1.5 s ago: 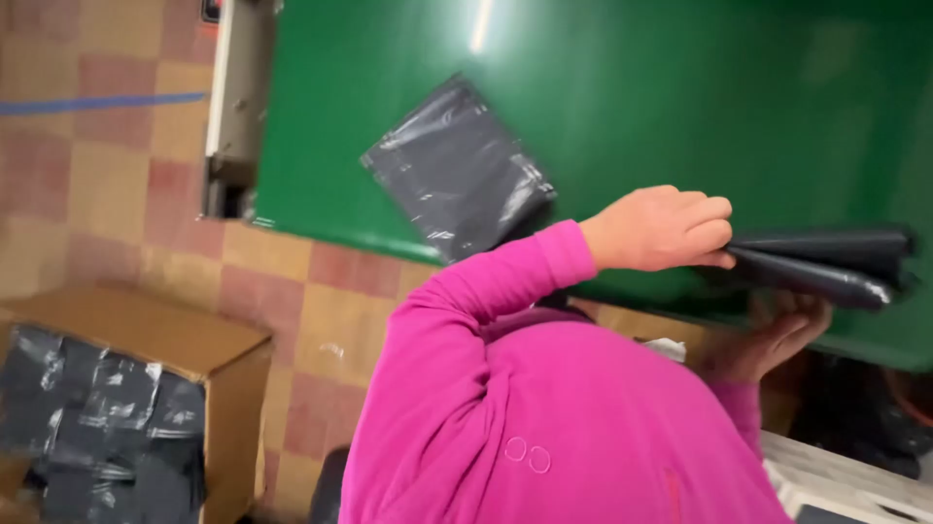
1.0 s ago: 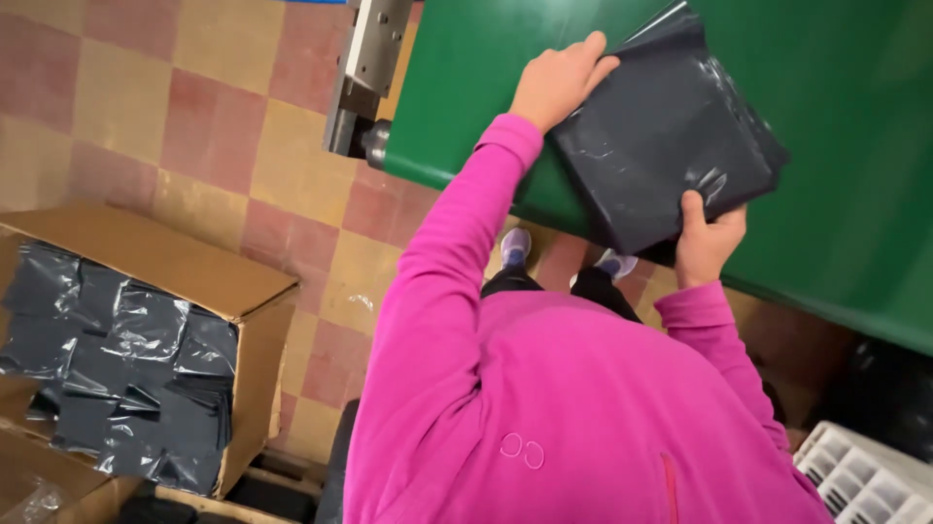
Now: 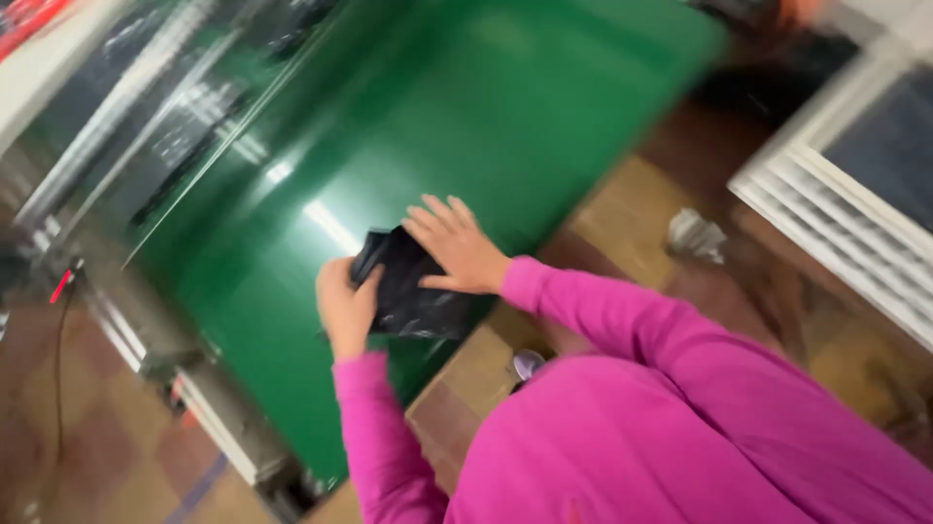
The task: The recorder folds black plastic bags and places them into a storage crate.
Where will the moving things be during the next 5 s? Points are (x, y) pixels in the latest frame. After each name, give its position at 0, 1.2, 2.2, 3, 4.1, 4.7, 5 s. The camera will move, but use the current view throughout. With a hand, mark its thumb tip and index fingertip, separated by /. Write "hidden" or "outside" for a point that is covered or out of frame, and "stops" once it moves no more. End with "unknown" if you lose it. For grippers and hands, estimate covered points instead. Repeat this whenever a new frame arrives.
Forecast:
black plastic bag: (413, 284) outside hidden hidden hidden hidden hidden
black plastic bag: hidden hidden (293, 324) (334, 334) (331, 264) (326, 258) (332, 267)
black plastic bag: hidden hidden hidden (541, 147) (466, 114) stops
left hand: (378, 269)/(361, 264) (890, 374)/(893, 354) (498, 453)/(499, 441) (400, 484)/(392, 467) (314, 391)/(306, 407) (303, 391)/(294, 399) (306, 394)/(295, 406)
right hand: (422, 283)/(408, 221) outside (644, 244)/(621, 239) (623, 188)/(598, 191) (453, 247)/(457, 240) (338, 161)/(336, 151) (337, 160)/(323, 142)

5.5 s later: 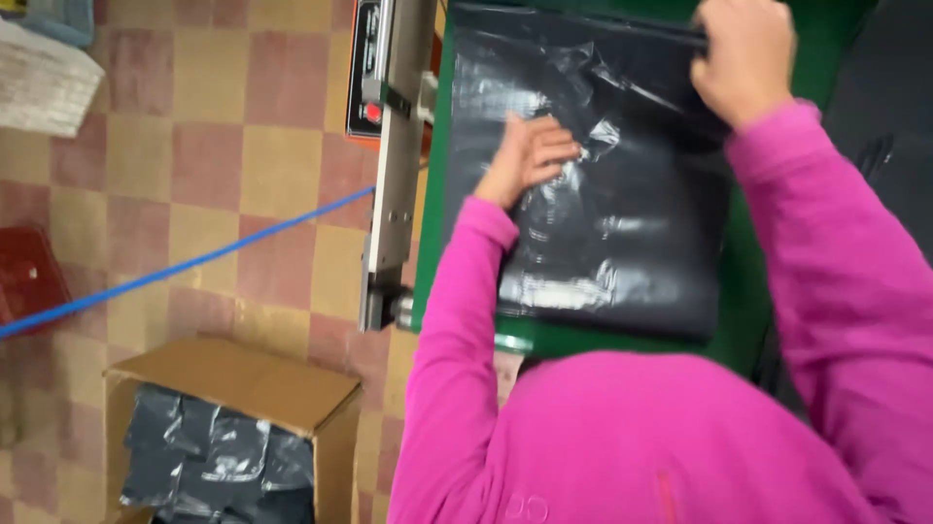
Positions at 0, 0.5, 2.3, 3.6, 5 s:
black plastic bag: (590, 175) (600, 247) (567, 212) stops
black plastic bag: (889, 109) (889, 109) (822, 214) (834, 169) (875, 307)
left hand: (511, 108)/(559, 120) (458, 186)/(458, 157) (779, 144)/(816, 59) (874, 73)/(867, 23) (907, 295)/(856, 306)
right hand: (721, 58)/(713, 43) (685, 322)/(679, 323) outside outside (826, 398)/(835, 368)

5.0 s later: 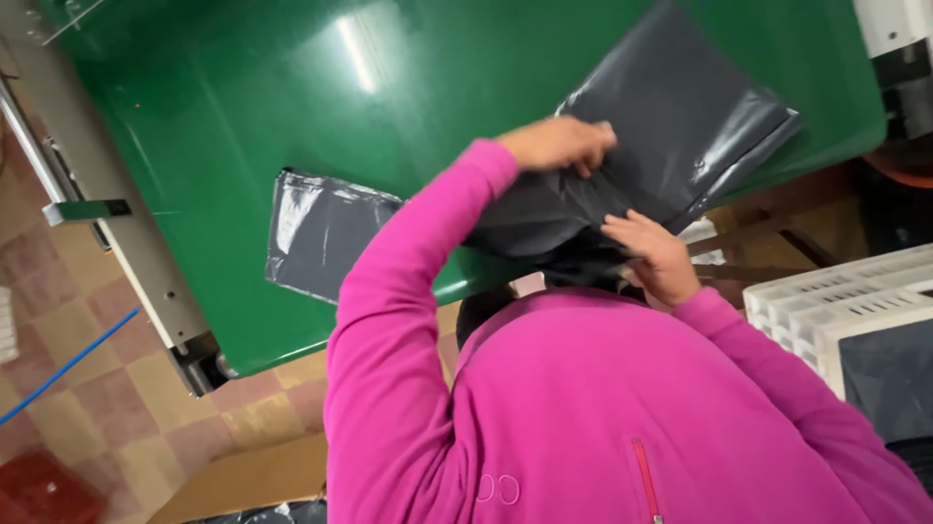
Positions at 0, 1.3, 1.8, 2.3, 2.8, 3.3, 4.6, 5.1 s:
black plastic bag: (641, 153) (363, 222) (358, 288) (754, 330) outside (886, 281) hidden hidden
black plastic bag: hidden hidden hidden hidden hidden hidden (175, 214) (278, 290)
black plastic bag: hidden hidden hidden hidden hidden hidden (438, 62) (564, 182)
left hand: (604, 141)/(595, 169) (304, 213)/(264, 207) (301, 286)/(285, 267) (713, 404)/(756, 392) (841, 396)/(873, 380) (784, 330)/(784, 299) (346, 374)/(358, 369) (314, 385)/(342, 359)
right hand: (636, 253)/(619, 226) (409, 247)/(417, 215) (390, 279)/(378, 208) (804, 372)/(812, 370) outside (864, 236)/(931, 185) (573, 239)/(562, 239) (591, 276)/(573, 259)

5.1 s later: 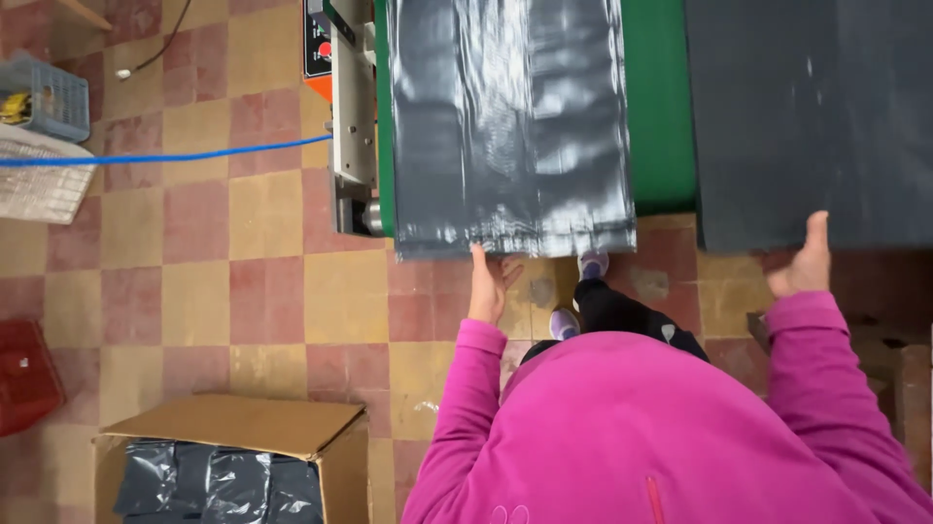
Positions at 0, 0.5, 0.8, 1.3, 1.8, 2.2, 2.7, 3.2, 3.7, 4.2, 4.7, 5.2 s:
black plastic bag: (510, 128) (508, 63) (533, 6) (547, 19) (544, 59) (541, 62) (560, 96) (590, 97) (597, 138) (596, 119) (527, 90) (527, 90)
black plastic bag: (813, 124) (771, 63) (780, 46) (780, 46) (780, 46) (780, 46) (780, 46) (780, 46) (780, 46) (780, 46) (737, 55) (752, 38)
left hand: (475, 245)/(503, 237) (450, 76)/(469, 68) outside (438, 157)/(426, 162) (555, 46)/(542, 14) (480, 38)/(511, 52) (432, 89)/(441, 88) (484, 199)/(487, 176) (534, 115)/(538, 152) (535, 91)/(517, 63) (663, 12)/outside outside
right hand: (819, 209)/(790, 200) outside (633, 80)/(603, 96) (662, 109)/(668, 103) outside outside (653, 143)/(635, 130) (537, 198)/(537, 142) (597, 236)/(583, 216) (688, 175)/(667, 180) outside outside

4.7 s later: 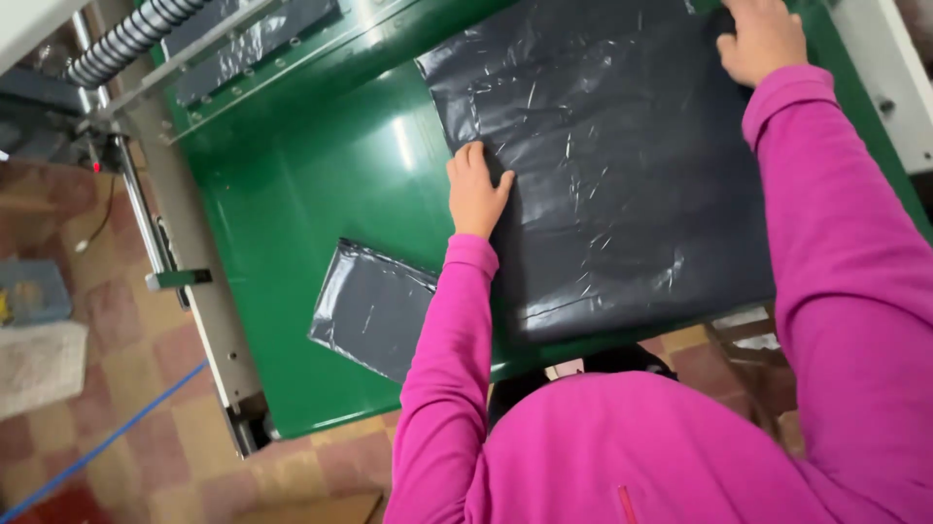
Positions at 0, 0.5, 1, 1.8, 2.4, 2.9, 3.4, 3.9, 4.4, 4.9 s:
black plastic bag: (612, 167) (621, 152) (631, 151) (643, 220) (698, 262) (715, 235) (725, 284) (457, 241) (454, 231) (436, 364)
left hand: (512, 174)/(481, 142) (486, 129)/(447, 122) (536, 134)/(502, 110) (536, 245)/(494, 221) (653, 306)/(664, 293) (652, 217)/(628, 213) (603, 342)/(607, 322) (366, 245)/(352, 243) (409, 218)/(362, 208) (439, 400)/(441, 379)
right hand: (728, 37)/(727, 4) outside outside (752, 279)/(737, 268) (660, 364)/(650, 335) (754, 311)/(734, 299) (724, 303)/(722, 281) (488, 292)/(488, 269) (436, 332)/(425, 286) (484, 391)/(499, 342)

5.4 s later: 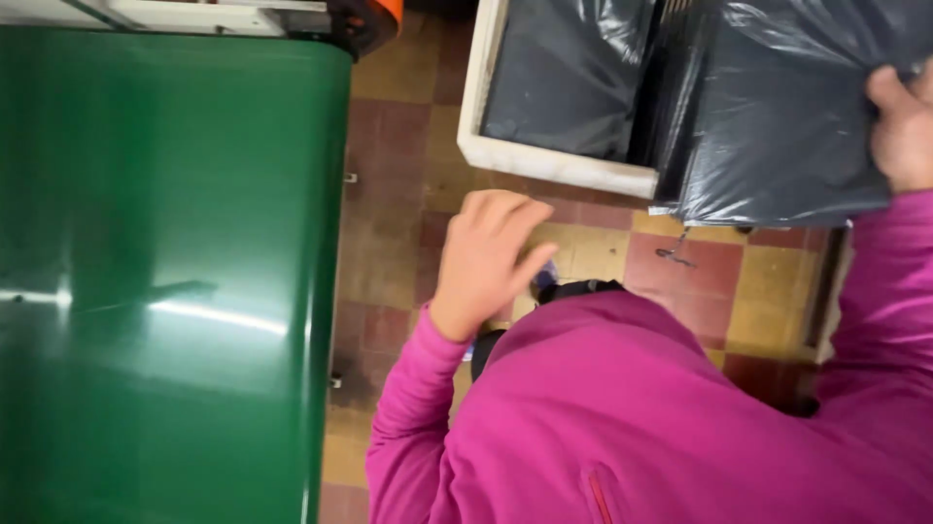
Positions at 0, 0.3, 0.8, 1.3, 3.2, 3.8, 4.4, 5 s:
black plastic bag: (802, 109) (798, 65) (757, 57) (742, 73) hidden hidden hidden hidden
black plastic bag: hidden hidden hidden hidden outside (64, 421) (77, 427) (118, 409)
left hand: (545, 239)/(538, 200) (681, 209)/(686, 174) (678, 162)/(671, 144) (769, 193)/(744, 178) outside outside outside (37, 471)/(78, 419)
right hand: (879, 75)/(885, 53) (854, 46)/(854, 17) (820, 61)/(833, 38) (719, 34)/outside (28, 157)/(25, 177) (181, 359)/(186, 358) (13, 308)/outside (42, 312)/(21, 307)

